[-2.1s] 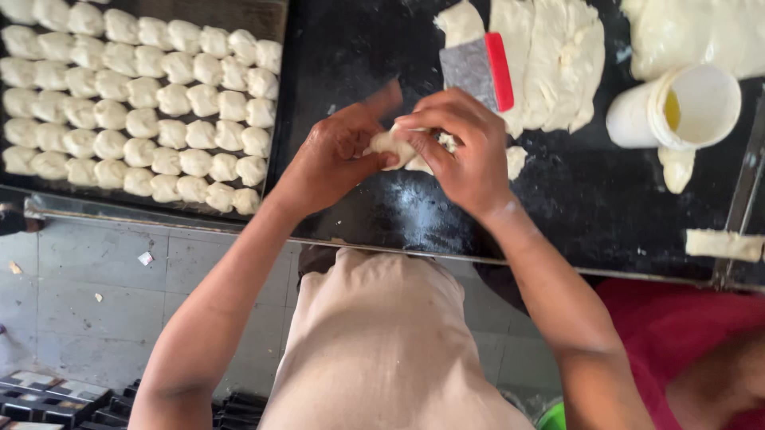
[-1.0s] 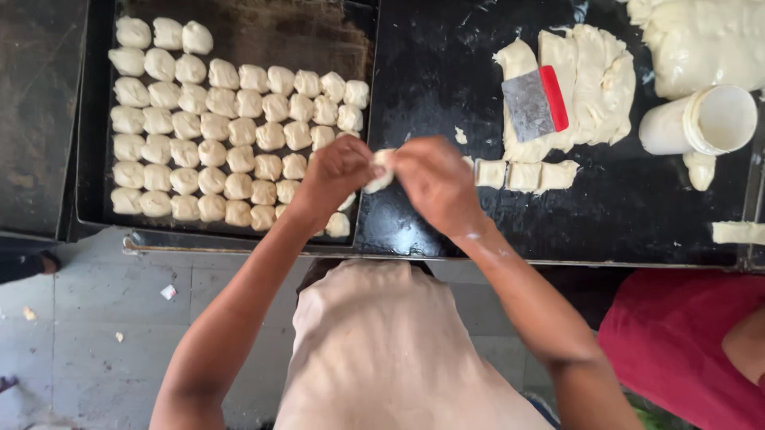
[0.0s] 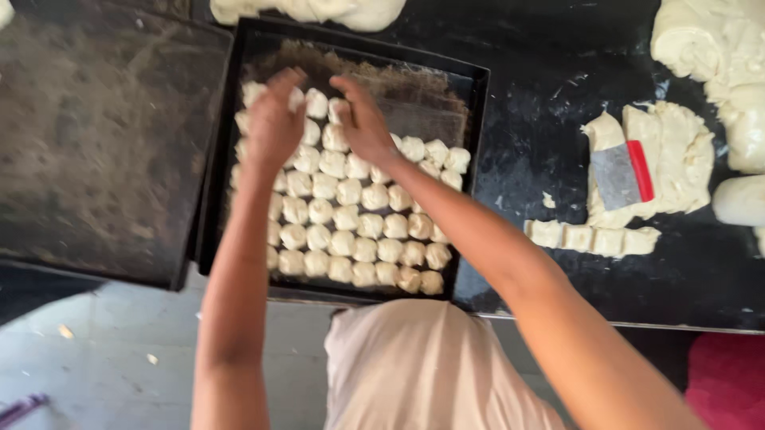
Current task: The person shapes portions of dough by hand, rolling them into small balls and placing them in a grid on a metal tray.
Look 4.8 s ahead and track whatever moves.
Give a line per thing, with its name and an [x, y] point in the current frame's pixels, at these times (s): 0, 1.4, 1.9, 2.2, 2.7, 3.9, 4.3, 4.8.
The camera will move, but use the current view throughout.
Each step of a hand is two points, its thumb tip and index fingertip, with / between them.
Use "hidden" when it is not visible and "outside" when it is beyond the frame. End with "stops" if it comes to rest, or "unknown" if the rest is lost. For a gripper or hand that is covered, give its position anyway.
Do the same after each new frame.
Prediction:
dough piece: [338, 110] [357, 132] stops
dough piece: [544, 233] [542, 245] [568, 249] [555, 230] [555, 234] [567, 246] [523, 242] [453, 211]
left hand: [308, 104]/[301, 75] [546, 253]/[547, 241] [560, 258]/[577, 241] [561, 238]/[562, 227] [552, 227]/[548, 228] [566, 254]/[571, 234] [519, 249]/[515, 215] [378, 208]/[386, 182]
right hand: [331, 96]/[326, 65] [552, 246]/[557, 229] [585, 259]/[600, 239] [588, 271]/[579, 259] [627, 226]/[597, 209] [592, 242]/[606, 217] [537, 267]/[548, 248] [460, 216]/[455, 189]

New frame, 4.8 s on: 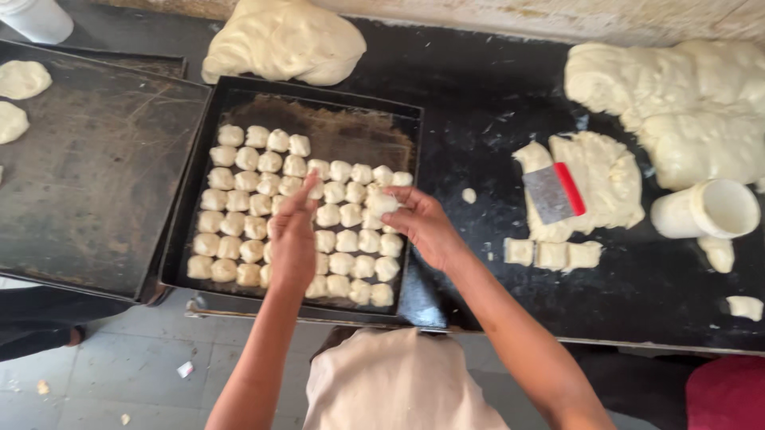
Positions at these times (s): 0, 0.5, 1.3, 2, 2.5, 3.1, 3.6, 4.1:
dough piece: [382, 205] [331, 157] stops
dough piece: [518, 252] [518, 252] [460, 197] [493, 244] [549, 254] [482, 226] [414, 209] [385, 167]
left hand: [310, 203]/[317, 180] [314, 154]/[315, 136] [451, 203]/[458, 190] [491, 230]/[488, 215] [549, 272]/[555, 249] [477, 233]/[487, 212] [408, 218]/[405, 194] [313, 159]/[307, 134]
right hand: [387, 208]/[383, 186] [369, 156]/[370, 151] [482, 200]/[494, 178] [636, 228]/[638, 223] [557, 265]/[569, 242] [502, 232]/[511, 208] [428, 251]/[425, 240] [377, 182]/[390, 166]

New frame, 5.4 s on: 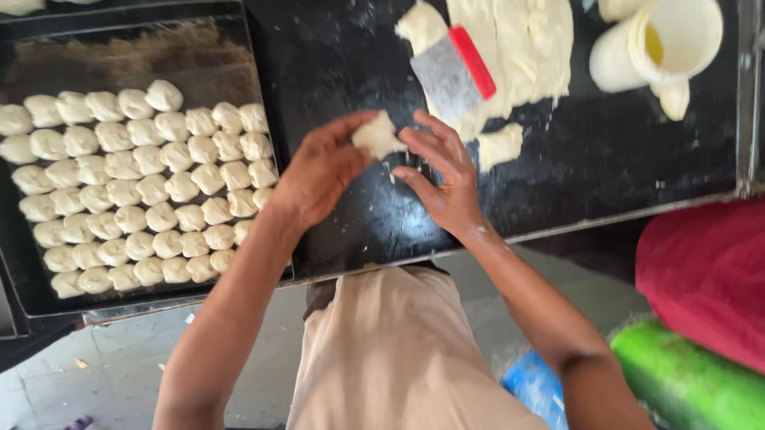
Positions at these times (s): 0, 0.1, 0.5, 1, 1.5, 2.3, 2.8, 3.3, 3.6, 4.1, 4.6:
dough piece: [378, 136] [382, 151] [350, 157] [264, 160] [204, 165] [177, 92] stops
dough piece: [500, 146] [500, 146] [500, 146] [500, 146] [500, 146] [484, 131] [372, 135] [352, 141] [268, 106] [245, 149] [190, 137]
small dough scrap: hidden hidden hidden hidden hidden hidden hidden hidden [347, 131] [326, 105] [326, 105]
left hand: [368, 144]/[379, 117] [378, 163]/[385, 135] [338, 168]/[350, 145] [249, 166]/[262, 133] [189, 175]/[213, 136] [218, 112]/[212, 76] [359, 142]/[369, 114] [346, 161]/[351, 150] [294, 129]/[273, 98] [226, 148]/[242, 126] [145, 137]/[142, 90]
right hand: [393, 166]/[402, 127] [392, 168]/[390, 130] [353, 140]/[350, 120] [279, 188]/[262, 175] [214, 200]/[188, 160] [476, 143]/[473, 119] [378, 167]/[364, 138] [362, 160]/[371, 153] [361, 177]/[370, 130] [245, 179]/[221, 163] [201, 158]/[164, 132]

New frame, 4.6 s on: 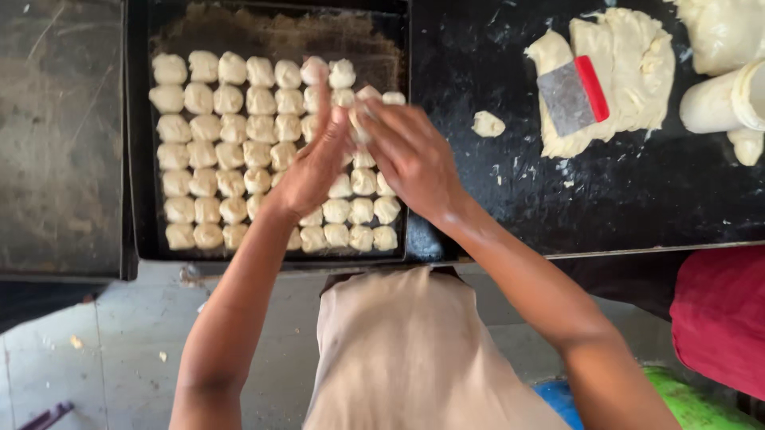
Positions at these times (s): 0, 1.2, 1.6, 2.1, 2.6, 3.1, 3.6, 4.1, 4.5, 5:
dough piece: [357, 123] [388, 82] stops
red-handled dough scraper: [573, 96] [573, 96] [573, 96] [573, 96] [573, 96] [639, 67] [501, 141] [551, 169] [615, 160] [667, 134]
long dough strip: hidden [570, 103] [538, 186] [589, 151] [565, 168] [561, 168] [561, 168] hidden hidden hidden
dough piece: hidden hidden hidden hidden hidden hidden [447, 172] [454, 145] [484, 144] [518, 149]
right hand: [371, 142]/[363, 114] [575, 93]/[583, 86] [513, 218]/[514, 182] [568, 175]/[619, 124] [469, 222]/[491, 160] [634, 59]/[655, 49] [495, 145]/[515, 124] [558, 150]/[587, 134] [610, 142]/[635, 131] [676, 94]/[709, 76]

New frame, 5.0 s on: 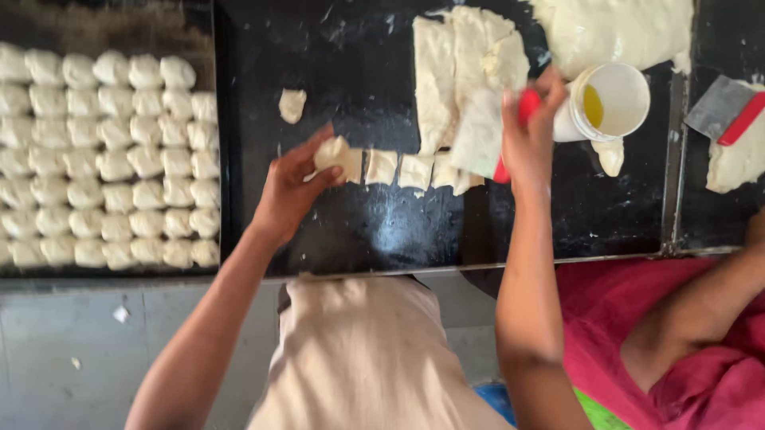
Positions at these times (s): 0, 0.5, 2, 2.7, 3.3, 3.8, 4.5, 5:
red-handled dough scraper: [490, 135] [419, 102] stops
dough piece: [331, 153] [318, 162] [199, 82] stops
dough piece: [349, 166] [349, 166] [349, 166] [326, 162] [333, 148] [326, 153] [278, 159] [270, 162]
left hand: [337, 158]/[332, 120] [310, 165]/[322, 144] [212, 119]/[209, 99] [314, 168]/[325, 148] [319, 150]/[332, 133] [315, 156]/[310, 147] [269, 166]/[267, 145] [256, 159]/[273, 132]
right hand: [488, 92]/[522, 74] [323, 171]/[320, 148] [279, 201]/[257, 181] [330, 163]/[320, 149] [337, 168]/[328, 149] [329, 173]/[331, 162] [276, 143]/[274, 121] [260, 188]/[256, 174]

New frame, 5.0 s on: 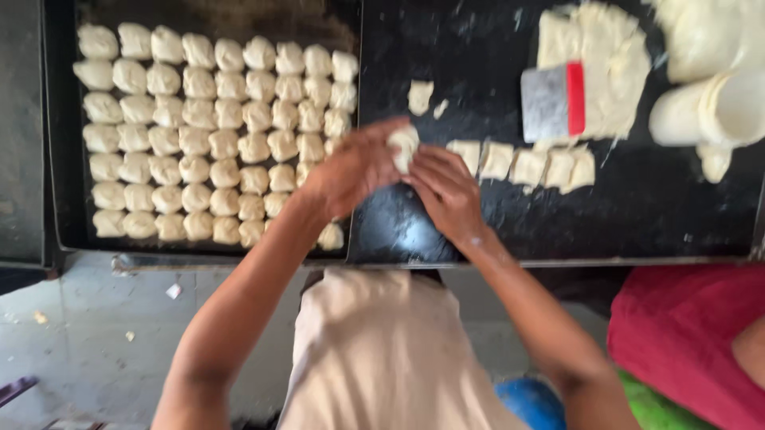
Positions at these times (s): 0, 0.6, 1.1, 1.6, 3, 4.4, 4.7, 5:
dough piece: [403, 147] [260, 130] outside stops
dough piece: [464, 156] [464, 156] [464, 156] [432, 133] [441, 135] [166, 4] stops
dough piece: [496, 160] [496, 160] [496, 160] [496, 160] [496, 160] [496, 160] [496, 160] [478, 96]
left hand: [396, 143]/[412, 116] [206, 127]/[215, 94] [185, 113]/[158, 82] [403, 126]/[412, 70] [437, 156]/[442, 129] [158, 47]/[157, 22] [187, 38]/[184, 9] [450, 116]/[476, 75]
right hand: [406, 173]/[409, 160] [271, 156]/[257, 128] [193, 29]/[180, 31] [454, 132]/[449, 113] [455, 138]/[455, 113] [249, 23]/[237, 6] [453, 154]/[455, 134] [496, 116]/[505, 90]

